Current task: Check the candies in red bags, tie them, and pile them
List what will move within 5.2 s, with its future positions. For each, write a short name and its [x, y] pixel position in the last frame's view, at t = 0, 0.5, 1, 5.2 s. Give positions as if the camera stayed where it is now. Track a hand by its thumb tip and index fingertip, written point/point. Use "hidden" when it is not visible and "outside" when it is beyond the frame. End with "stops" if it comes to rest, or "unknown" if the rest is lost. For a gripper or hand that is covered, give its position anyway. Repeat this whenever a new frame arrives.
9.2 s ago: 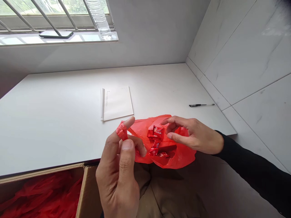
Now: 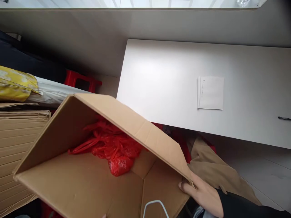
open cardboard box of red bags: [105, 160] [137, 97] [147, 57] hidden
right hand: [181, 182]/[173, 168] [184, 139]/[176, 139] [188, 108]/[180, 113] outside

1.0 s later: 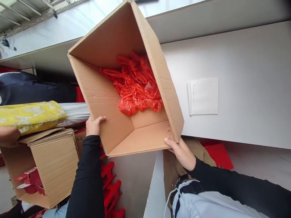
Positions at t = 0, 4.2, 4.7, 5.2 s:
left hand: [101, 113]/[100, 112] outside outside outside
right hand: [166, 138]/[164, 135] outside outside outside

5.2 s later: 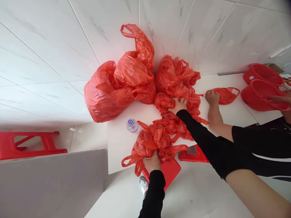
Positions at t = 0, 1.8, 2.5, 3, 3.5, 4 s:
large bunch of red plastic bags: [151, 143] [151, 164] [153, 162] outside hidden hidden
left hand: [151, 146]/[151, 147] [139, 177]/[140, 171] [136, 180]/[139, 175] unknown
right hand: [170, 106]/[173, 102] [184, 114]/[193, 108] [155, 167]/[157, 161] unknown

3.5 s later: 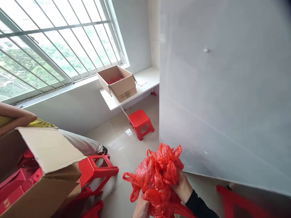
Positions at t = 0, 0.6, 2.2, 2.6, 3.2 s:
large bunch of red plastic bags: [158, 177] [127, 112] [146, 69] stops
left hand: [157, 190]/[153, 176] [121, 104]/[122, 104] [144, 78]/[143, 77] unknown
right hand: [166, 179]/[166, 171] [128, 104]/[129, 102] [156, 80]/[156, 81] unknown

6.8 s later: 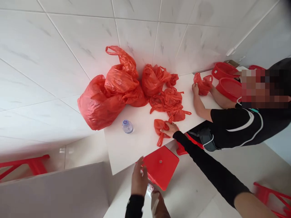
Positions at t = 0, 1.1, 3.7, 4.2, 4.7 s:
bunch of red plastic bags: [167, 112] [156, 113] hidden hidden hidden
left hand: [145, 165]/[144, 158] [152, 144]/[154, 134] unknown

